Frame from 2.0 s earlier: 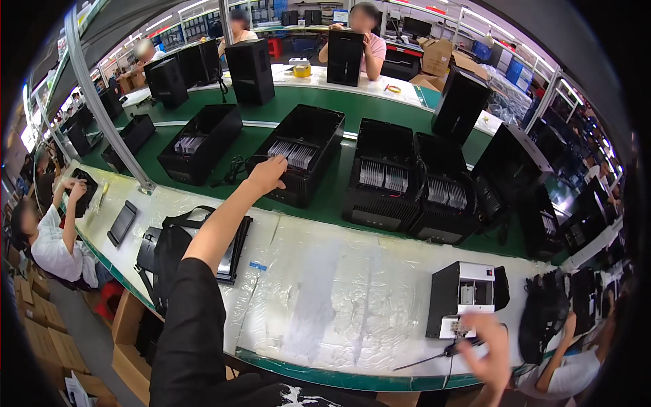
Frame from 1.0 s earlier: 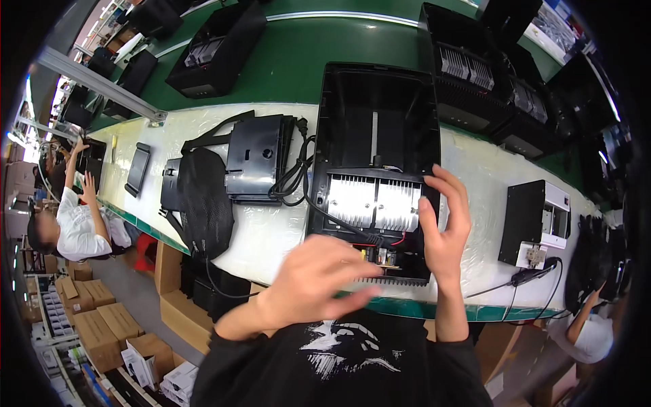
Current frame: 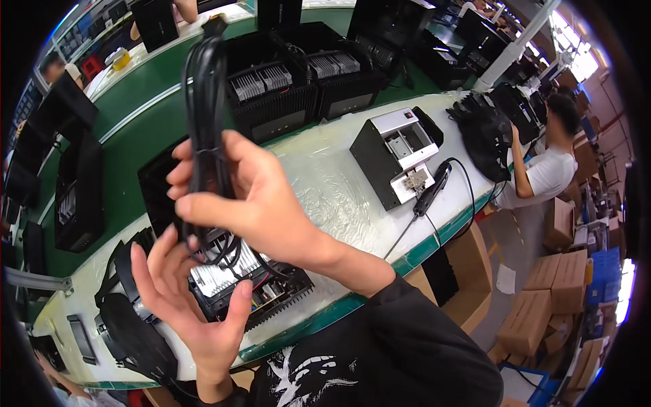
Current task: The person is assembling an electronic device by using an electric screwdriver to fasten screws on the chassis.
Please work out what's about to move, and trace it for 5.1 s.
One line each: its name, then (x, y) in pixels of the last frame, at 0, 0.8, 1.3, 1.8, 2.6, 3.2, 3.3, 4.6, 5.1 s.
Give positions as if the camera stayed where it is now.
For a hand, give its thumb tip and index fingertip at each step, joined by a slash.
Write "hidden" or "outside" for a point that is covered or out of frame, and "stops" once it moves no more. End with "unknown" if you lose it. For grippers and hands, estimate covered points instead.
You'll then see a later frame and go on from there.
black chassis with silver heat sinks: (219, 244) (219, 244) (219, 244) (219, 244) (219, 244) (219, 244) (219, 244) (219, 244) (229, 256)
bundled black power cord: (206, 142) (334, 285) (320, 268) (329, 280) (329, 285) (353, 297) stops
black plastic divider panel: (143, 278) (143, 278) (143, 278) (143, 278) (143, 278) (143, 278) (143, 278) (217, 161) (219, 196)
left hand: (247, 286)/(154, 241) (294, 277)/(293, 262) (287, 286)/(279, 274) (292, 289)/(290, 276) (259, 286)/(258, 273) (209, 313)/(186, 287) (194, 304)/(167, 283) (188, 275)/(162, 253) (193, 274)/(176, 253)
right hand: (183, 210)/(180, 156) (367, 321)/(350, 318) (309, 276)/(328, 270) (320, 272)/(328, 273) (316, 269)/(323, 268) (352, 274)/(354, 286) (350, 269)/(351, 282) (245, 191)/(225, 163) (247, 203)/(218, 184)

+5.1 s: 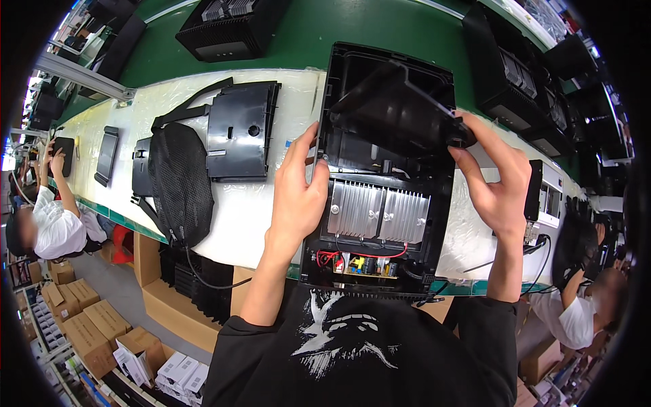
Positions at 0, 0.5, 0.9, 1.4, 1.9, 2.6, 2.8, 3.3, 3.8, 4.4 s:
black chassis with silver heat sinks: (384, 175) (381, 173) (380, 172) (383, 176) (381, 173) (381, 168) (386, 169) (385, 170) (395, 168) (410, 166)
black plastic divider panel: (395, 110) (379, 132) (374, 142) (361, 150) (356, 141) (355, 147) (421, 147) stops
black electric screwdriver: (534, 245) (534, 245) (534, 245) (534, 245) (534, 245) (534, 245) (534, 245) (515, 255) (575, 304) (580, 320)
left hand: (320, 162)/(315, 127) (321, 163)/(323, 127) (320, 164)/(320, 128) (319, 165)/(319, 127) (314, 165)/(309, 124) (313, 160)/(314, 123) (317, 162)/(317, 126) (311, 165)/(303, 124) (314, 221)/(303, 152) (331, 216)/(320, 149)
right hand: (461, 151)/(461, 114) (446, 159)/(428, 130) (440, 159)/(417, 133) (416, 161)/(410, 148) (408, 156)/(407, 143) (405, 157)/(396, 144) (502, 172)/(506, 150) (529, 244)/(526, 257) (591, 318)/(591, 294) (586, 351)/(592, 306)

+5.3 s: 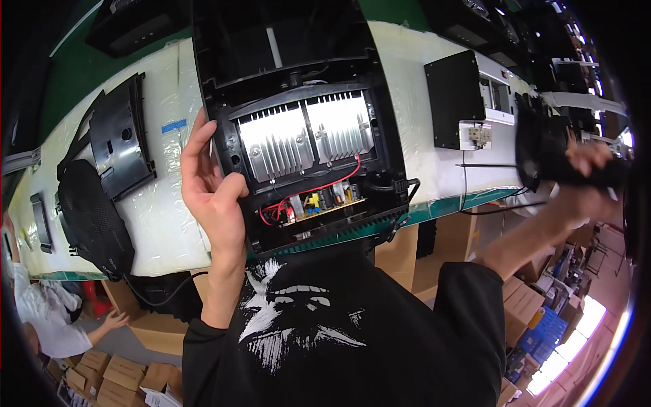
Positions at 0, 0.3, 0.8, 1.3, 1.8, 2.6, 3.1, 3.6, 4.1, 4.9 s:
black chassis with silver heat sinks: (296, 102) (299, 102) (297, 100) (296, 101) (298, 101) (299, 101) (303, 100) (298, 101) (297, 102) (317, 95)
black electric screwdriver: (580, 171) (578, 290) (525, 278) (518, 268) (516, 269) (503, 254) (543, 275) (583, 244) (576, 203) (601, 206)
left hand: (237, 178)/(213, 121) (237, 179)/(217, 123) (237, 179)/(220, 127) (236, 189)/(215, 126) (237, 186)/(218, 125) (241, 181)/(222, 126) (242, 179)/(225, 126) (231, 184)/(210, 128) (230, 187)/(209, 130) (264, 170)/(252, 117)

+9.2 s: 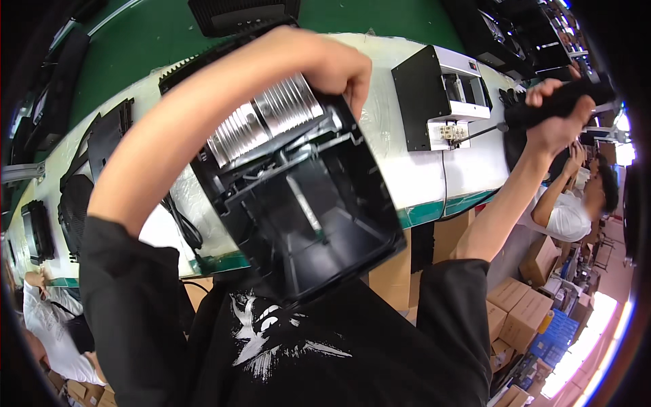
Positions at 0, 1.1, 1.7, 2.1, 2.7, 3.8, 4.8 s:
black chassis with silver heat sinks: (285, 163) (250, 171) (256, 174) (252, 182) (260, 175) stops
bundled black power cord: (185, 226) (151, 182) stops
black plastic divider panel: (290, 163) (257, 185) stops
black electric screwdriver: (557, 104) (582, 226) (459, 228) (411, 195) (387, 176) (531, 249) (552, 92)
left hand: (327, 91)/(352, 112) (206, 254)/(174, 179) (205, 255)/(173, 196) (206, 257)/(170, 200) (210, 258)/(176, 201) (214, 248)/(181, 189) (207, 247)/(175, 189)

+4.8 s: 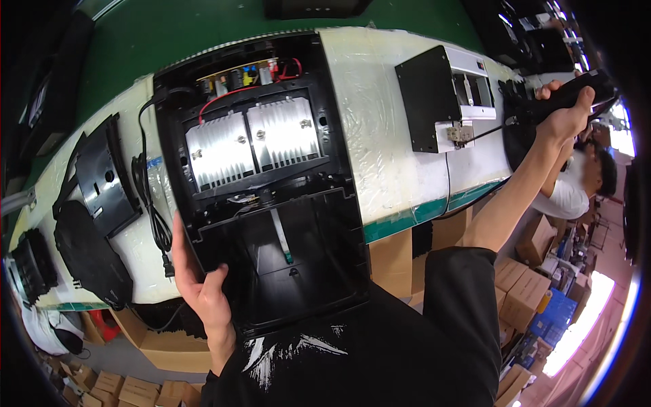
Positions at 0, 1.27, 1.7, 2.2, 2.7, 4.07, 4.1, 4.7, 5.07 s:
black chassis with silver heat sinks: (264, 188) (234, 193) (220, 194) (228, 189) (215, 189) (256, 173) (259, 166) (278, 109) hidden
black plastic divider panel: (271, 207) (271, 207) hidden hidden hidden (279, 177) (282, 169) (274, 98) (274, 98)
black electric screwdriver: (559, 100) hidden (171, 276) (137, 297) (154, 318) (594, 244) (591, 250) (562, 227) (564, 142)
left hand: (221, 271)/(178, 215) (232, 266)/(199, 207) (226, 268)/(197, 207) (231, 268)/(196, 209) (232, 263)/(193, 207) (229, 250)/(206, 203) (228, 243)/(203, 194) (214, 183)/(187, 115) unknown

